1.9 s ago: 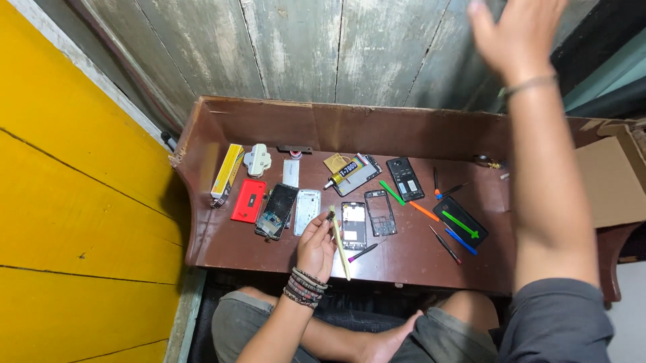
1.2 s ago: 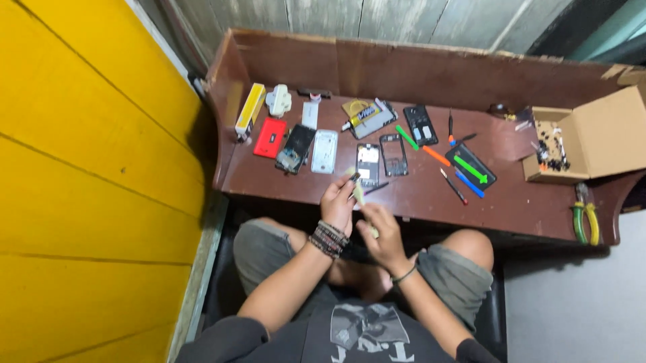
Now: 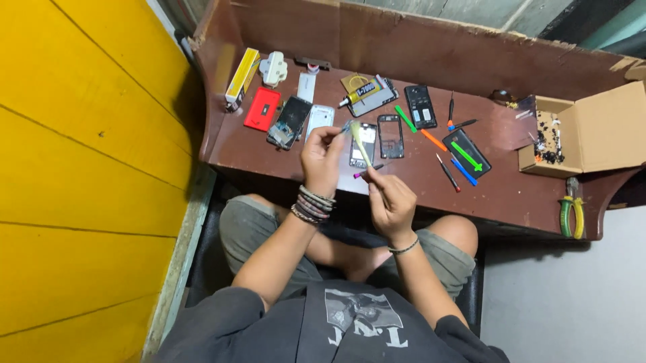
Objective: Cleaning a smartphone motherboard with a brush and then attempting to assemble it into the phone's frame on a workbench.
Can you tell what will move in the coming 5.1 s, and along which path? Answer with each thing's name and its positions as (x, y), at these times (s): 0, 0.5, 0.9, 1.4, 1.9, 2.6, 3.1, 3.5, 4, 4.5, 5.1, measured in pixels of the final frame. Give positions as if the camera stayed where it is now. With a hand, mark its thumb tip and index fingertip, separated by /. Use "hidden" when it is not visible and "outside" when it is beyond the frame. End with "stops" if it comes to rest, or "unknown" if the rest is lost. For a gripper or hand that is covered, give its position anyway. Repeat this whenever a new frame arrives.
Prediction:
pale yellow cleaning brush: (364, 153) (384, 126) (389, 120) (381, 123) (375, 132) (378, 142) (400, 134) (390, 132) (395, 131) (366, 142) (383, 178)
small blue circuit board: (345, 128) (334, 134) (335, 140) (339, 142) (339, 140) (335, 135) (334, 127) (347, 118) (338, 131) (334, 139) (343, 152)
left hand: (343, 136)/(339, 129) (330, 140)/(329, 133) (332, 147)/(330, 137) (336, 149)/(335, 143) (334, 146)/(334, 145) (331, 137)/(329, 135) (332, 133)/(329, 131) (346, 123)/(343, 124) (339, 137)/(336, 136) (335, 152)/(333, 149) (341, 160)/(340, 157)
right hand: (371, 183)/(366, 171) (379, 165)/(373, 152) (385, 154)/(378, 146) (383, 159)/(377, 150) (377, 166)/(370, 158) (377, 174)/(373, 168) (393, 166)/(388, 157) (394, 167)/(391, 160) (394, 164)/(389, 158) (374, 174)/(367, 166) (389, 195)/(383, 183)

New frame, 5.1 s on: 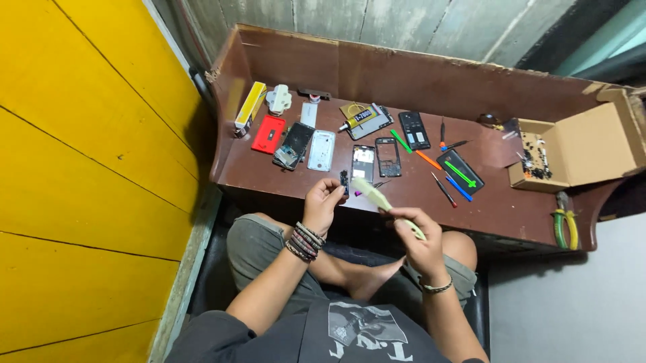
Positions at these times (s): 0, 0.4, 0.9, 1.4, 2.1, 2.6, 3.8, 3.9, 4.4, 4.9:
pale yellow cleaning brush: (387, 206) (374, 221) (401, 216) (424, 186) (430, 170) stops
small blue circuit board: (344, 182) (348, 187) (353, 188) (353, 177) (364, 169) (364, 165) (389, 163) (388, 163) (395, 163) (397, 161)
left hand: (343, 189)/(341, 186) (347, 195)/(346, 191) (348, 194)/(347, 189) (350, 182)/(348, 174) (356, 176)/(361, 168) (355, 172)/(359, 167) (360, 185)/(358, 179) (358, 185)/(359, 175) (373, 172)/(372, 168) (375, 163)/(372, 161)
right hand: (391, 220)/(385, 210) (387, 233)/(381, 223) (404, 226)/(398, 217) (407, 205)/(414, 193) (385, 183)/(389, 166) (376, 170)/(372, 167) (394, 167)/(393, 162) (394, 167)/(393, 162) (405, 166)/(403, 159) (406, 165)/(405, 158)

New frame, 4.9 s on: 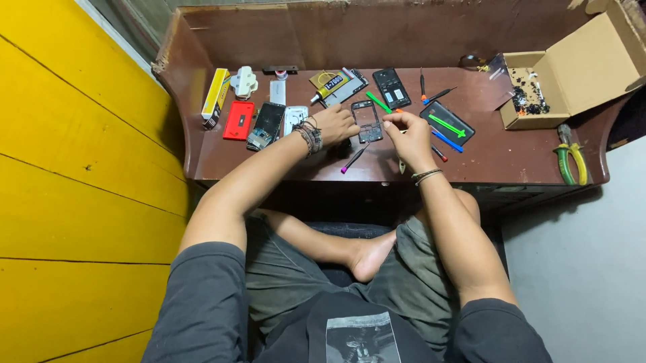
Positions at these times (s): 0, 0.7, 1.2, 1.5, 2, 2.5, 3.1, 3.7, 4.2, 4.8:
small blue circuit board: (376, 123) (378, 74) (354, 63) (362, 63) (368, 66) (374, 65) (381, 67) (377, 65) (382, 70) (379, 75)
black phone chassis with silver plate: hidden (348, 100) (358, 94) (364, 94) (369, 98) (371, 103) (370, 105) (370, 106) (358, 94) (362, 93)
left hand: (355, 130)/(352, 129) (354, 87)/(346, 68) (355, 79)/(359, 53) (358, 76)/(367, 55) (361, 79)/(372, 61) (363, 83)/(375, 67) (359, 83)/(370, 67) (362, 82)/(373, 68) (356, 77)/(357, 56) (375, 88)/(369, 62)
right hand: (386, 125)/(384, 118) (390, 79)/(388, 68) (366, 69)/(365, 58) (372, 67)/(373, 58) (378, 69)/(379, 59) (384, 70)/(386, 63) (391, 68)/(396, 62) (385, 69)/(391, 60) (392, 72)/(395, 61) (374, 78)/(377, 62)

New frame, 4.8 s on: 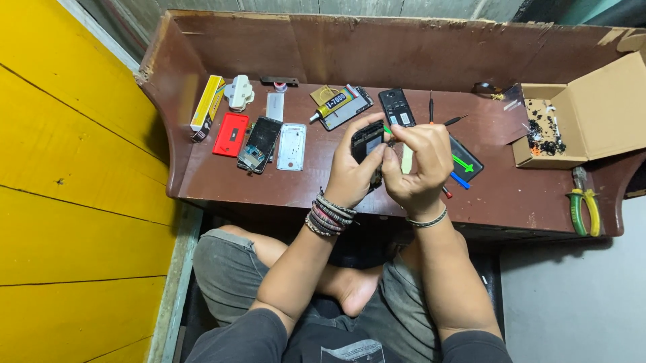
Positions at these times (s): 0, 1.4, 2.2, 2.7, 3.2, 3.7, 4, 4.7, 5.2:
small blue circuit board: (391, 141) (374, 139) (389, 137) (384, 134) (380, 139) (383, 146) (384, 147) (368, 142) (371, 147)
black phone chassis with silver plate: (368, 149) (358, 156) (362, 168) (371, 175) (374, 176) (379, 182) (380, 182) (369, 175) (355, 159)
left hand: (384, 144)/(379, 113) (360, 133)/(358, 114) (332, 135)/(360, 125) (340, 140)/(366, 131) (346, 143)/(372, 137) (359, 148)/(385, 145) (360, 149)/(386, 145) (342, 139)/(371, 134) (374, 158)/(358, 122)
right hand: (385, 144)/(389, 125) (378, 140)/(381, 124) (405, 133)/(403, 135) (403, 130)/(401, 132) (402, 133)/(399, 136) (408, 138)/(404, 140) (408, 140)/(405, 141) (385, 142)/(385, 140) (369, 156)/(376, 155)

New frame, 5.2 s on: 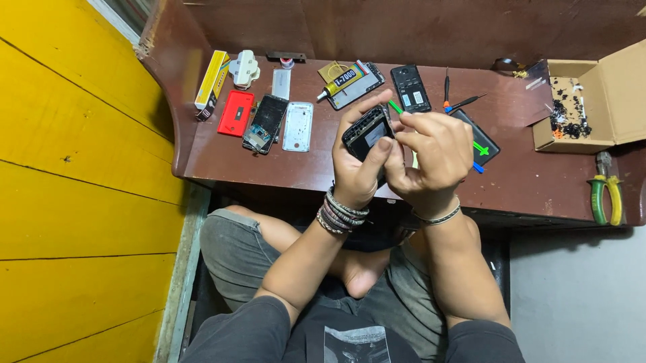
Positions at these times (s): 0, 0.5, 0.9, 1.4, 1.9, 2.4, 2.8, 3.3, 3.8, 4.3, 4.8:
small blue circuit board: (387, 126) (390, 131) (392, 140) (391, 137) (409, 118) (398, 130) (398, 130) (393, 123) (388, 125) (385, 124) (381, 132)
black phone chassis with silver plate: (368, 139) (378, 154) (378, 159) (376, 158) (373, 157) (369, 154) (367, 155) (379, 160) (380, 162) (383, 164) (379, 168)
left hand: (389, 139)/(373, 99) (374, 131)/(385, 97) (375, 131)/(391, 99) (373, 125)/(391, 100) (367, 124)/(387, 105) (374, 137)/(382, 105) (376, 138)/(381, 106) (385, 138)/(387, 115) (378, 128)/(392, 119) stops
right hand: (385, 137)/(392, 135) (411, 123)/(409, 117) (407, 136)/(402, 129) (405, 137)/(404, 133) (427, 119)/(428, 117) (416, 132)/(423, 122) (421, 129)/(424, 123) (408, 125)/(411, 115) (405, 127)/(410, 120) (406, 128)/(409, 117) (402, 132)/(402, 123)

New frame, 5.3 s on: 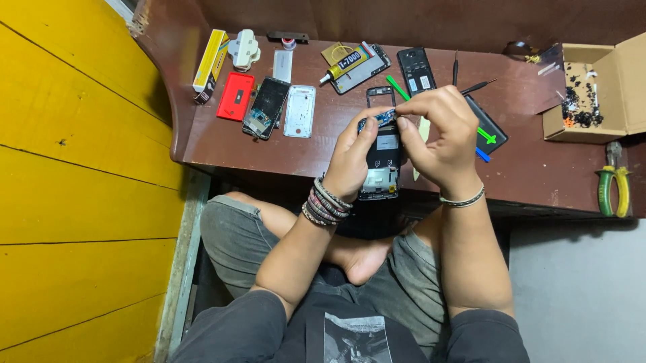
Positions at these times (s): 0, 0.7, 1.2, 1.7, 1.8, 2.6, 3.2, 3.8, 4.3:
small blue circuit board: (380, 120) (381, 119) (379, 118) (375, 124) (375, 121) (407, 116) (410, 120) (411, 122) (412, 125)
black phone chassis with silver plate: (381, 157) (380, 151) (376, 154) (378, 158) (379, 156) (383, 148) stops
left hand: (373, 123)/(396, 111) (378, 121)/(394, 105) (372, 122)/(391, 111) (373, 126)/(392, 116) (374, 128)/(393, 116) (397, 127)/(405, 116) (401, 129)/(411, 121) (403, 134)/(415, 125) (402, 137)/(413, 126)
right hand: (399, 112)/(396, 108) (395, 117)/(389, 121) (397, 115)/(391, 115) (390, 117)/(389, 106) (389, 116)/(389, 104) (420, 105)/(422, 94) (421, 117)/(423, 98) (421, 122)/(423, 104) (421, 125)/(422, 109)

